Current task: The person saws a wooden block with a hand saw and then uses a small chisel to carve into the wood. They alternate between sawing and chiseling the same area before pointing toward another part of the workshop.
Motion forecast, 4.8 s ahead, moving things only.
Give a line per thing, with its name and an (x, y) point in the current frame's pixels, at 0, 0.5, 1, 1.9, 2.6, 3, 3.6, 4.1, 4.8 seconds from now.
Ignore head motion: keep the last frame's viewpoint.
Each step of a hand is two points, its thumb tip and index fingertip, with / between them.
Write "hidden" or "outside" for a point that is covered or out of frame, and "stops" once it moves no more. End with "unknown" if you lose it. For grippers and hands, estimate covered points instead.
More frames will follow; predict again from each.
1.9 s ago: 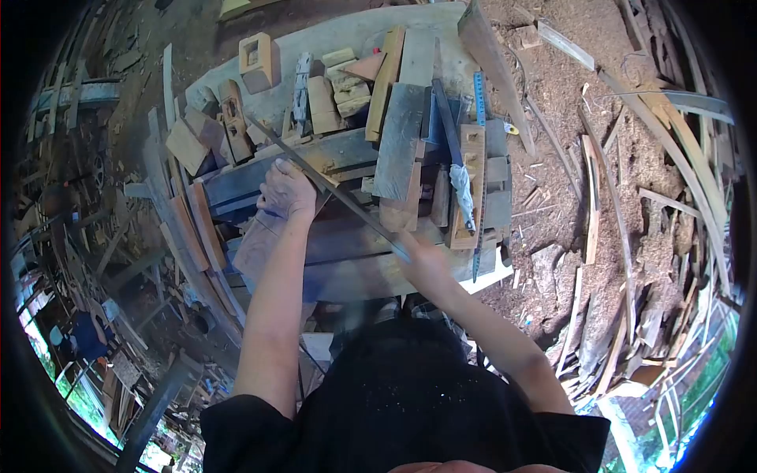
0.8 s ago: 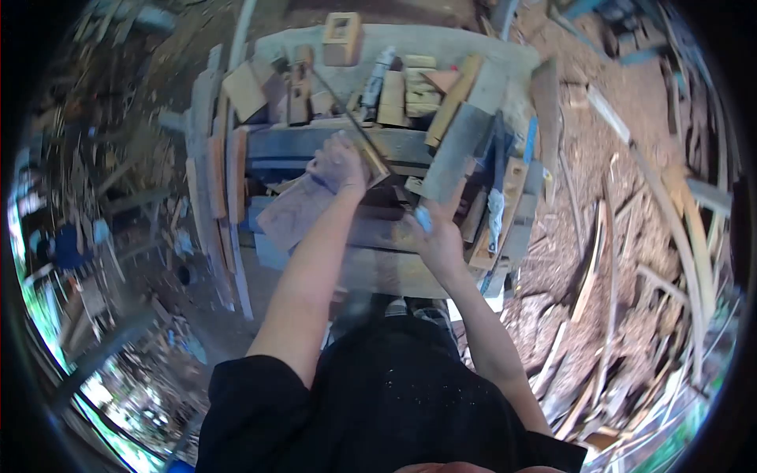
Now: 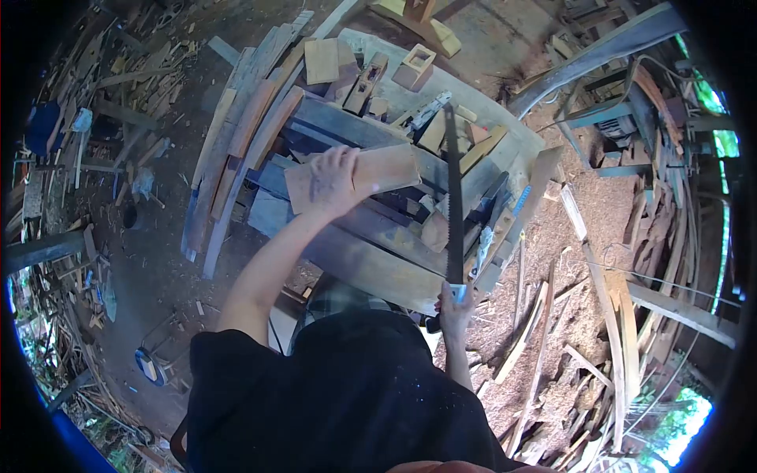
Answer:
hand saw with black and blue handle: (455, 215) (437, 206) (436, 190) (428, 162) (428, 169) (429, 166) (439, 205) (428, 168) (431, 203)
flat rectangular wooden block: (352, 176) (352, 175) (359, 171) (367, 167) stops
left hand: (371, 179)/(356, 150) (408, 140)/(395, 139) stops
right hand: (446, 283)/(451, 291) (439, 261)/(447, 264) (444, 234)/(454, 229) (433, 215)/(444, 204) (436, 223)/(444, 213) (435, 222)/(444, 212) (447, 250)/(455, 244) (435, 216)/(442, 208) (442, 251)/(451, 243)

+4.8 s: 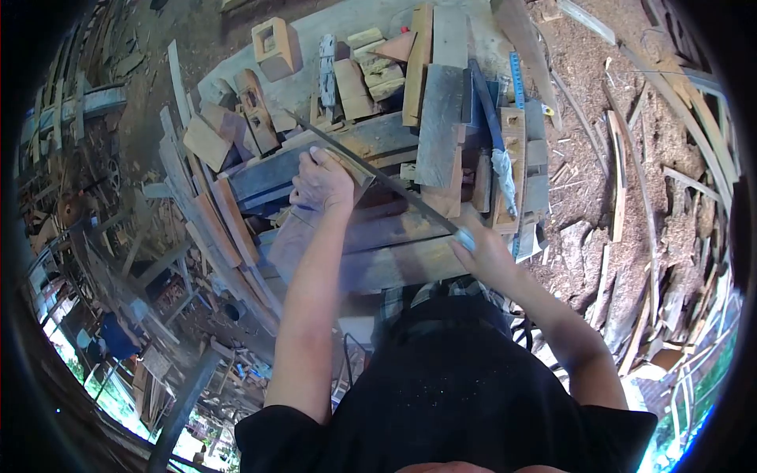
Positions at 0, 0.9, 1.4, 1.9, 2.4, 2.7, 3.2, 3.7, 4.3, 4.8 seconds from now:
hand saw with black and blue handle: (400, 192) (423, 211) (407, 197) (388, 182) (366, 163) (371, 169) (401, 188) (449, 109) (446, 117) (446, 117)
chisel-like tool with cloth-wrapped handle: (497, 140) (497, 140) (497, 140) (497, 140) (497, 140) (497, 140) (497, 140) (497, 140) (497, 145) (410, 188)
right hand: (446, 239)/(452, 219) (474, 270)/(483, 260) (450, 249)/(459, 226) (427, 234)/(436, 218) (409, 210)/(417, 190) (416, 214)/(424, 200) (459, 256)/(475, 249) (455, 199)/(478, 186) (493, 176)/(513, 165) (422, 216)/(431, 209)

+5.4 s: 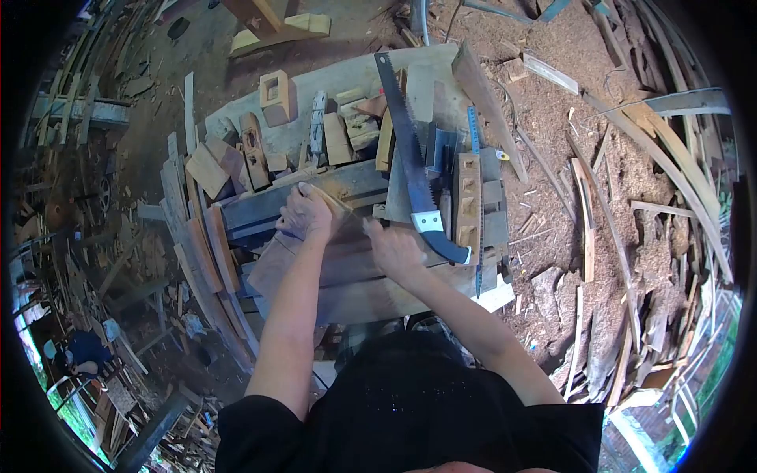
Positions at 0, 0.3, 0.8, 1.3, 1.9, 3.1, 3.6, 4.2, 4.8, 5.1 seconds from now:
chisel-like tool with cloth-wrapped handle: (363, 220) (354, 210) (364, 221) (366, 225) (354, 215) (359, 217) (369, 224) (351, 209) (350, 208) (366, 225)
right hand: (378, 236)/(382, 233) (375, 230)/(373, 227) (380, 240)/(380, 231) (382, 241)/(386, 239) (359, 230)/(370, 227) (376, 235)/(376, 228) (388, 246)/(384, 235) (371, 231)/(371, 223) (367, 231)/(367, 224) (385, 248)/(387, 242)

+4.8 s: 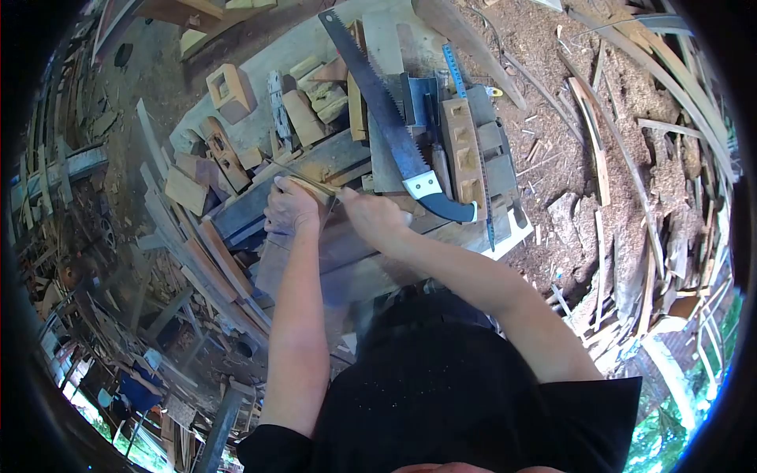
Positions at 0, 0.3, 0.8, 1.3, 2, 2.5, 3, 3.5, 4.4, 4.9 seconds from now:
flat rectangular wooden block: (287, 238) (287, 238) (283, 240) (282, 248) (275, 246) (275, 247) (275, 246) (276, 247) (279, 251) (280, 251)
chisel-like tool with cloth-wrapped handle: (334, 192) (355, 205) (326, 166) (324, 161) (325, 196) (326, 202) (351, 213) (332, 200) (342, 207) (340, 206)
left hand: (279, 177)/(281, 185) (279, 178)/(282, 186) (276, 180)/(282, 188) (275, 183)/(282, 191) (264, 189)/(270, 193) (266, 187)/(270, 192) (266, 185)/(272, 191) (268, 185)/(274, 192) (271, 191)/(271, 196) (270, 191)/(271, 196)
right hand: (358, 212)/(357, 204) (381, 224)/(383, 218) (333, 188)/(335, 182) (320, 183)/(328, 181) (332, 208)/(338, 201) (346, 214)/(347, 211) (365, 221)/(364, 216) (350, 213)/(352, 209) stops

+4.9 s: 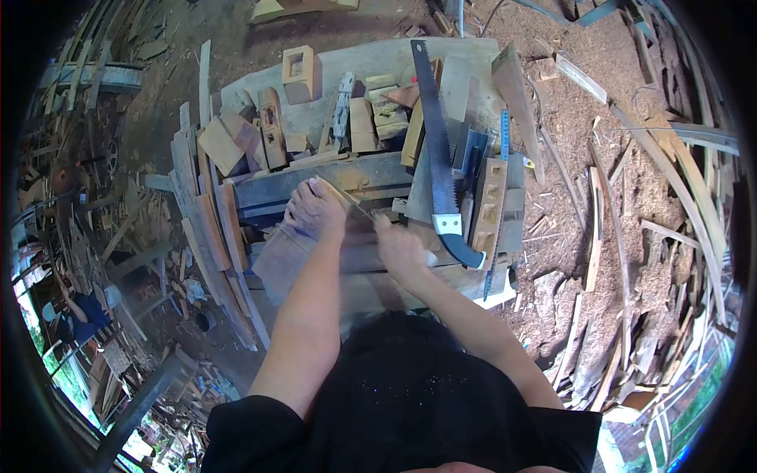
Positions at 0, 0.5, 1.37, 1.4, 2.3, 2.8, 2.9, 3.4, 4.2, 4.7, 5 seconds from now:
chisel-like tool with cloth-wrapped handle: (371, 218) (358, 205) (380, 229) (380, 226) (358, 202) (385, 229) (383, 227) (358, 203) (365, 208) (378, 227) (376, 226)
right hand: (383, 230)/(385, 228) (372, 220)/(374, 217) (391, 240)/(391, 235) (393, 242)/(392, 236) (374, 221)/(375, 216) (398, 247)/(399, 241) (396, 244)/(396, 238) (374, 224)/(374, 216) (377, 230)/(376, 222) (390, 242)/(390, 236) (382, 238)/(382, 230)

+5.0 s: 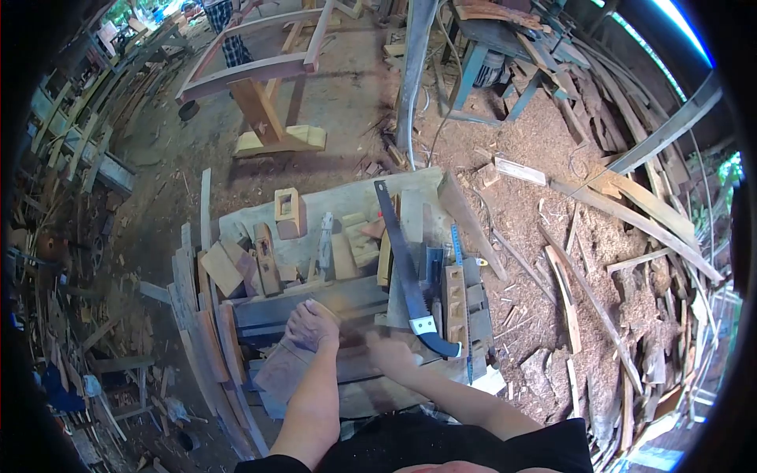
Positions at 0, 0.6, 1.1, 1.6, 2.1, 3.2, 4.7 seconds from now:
chisel-like tool with cloth-wrapped handle: (364, 335) (346, 321) (355, 326) (357, 330) (361, 327) (370, 336) (371, 323)
left hand: (309, 303)/(305, 308) (308, 302)/(305, 308) (309, 303)/(306, 308) (303, 307)/(303, 310) (305, 307)/(305, 309) (307, 306)/(303, 310) (347, 337)/(336, 324)
right hand: (370, 343)/(370, 337) (357, 331)/(358, 326) (362, 337)/(367, 336) (360, 343)/(365, 334) (367, 340)/(373, 333) (374, 346)/(379, 340) (390, 341)/(384, 322)

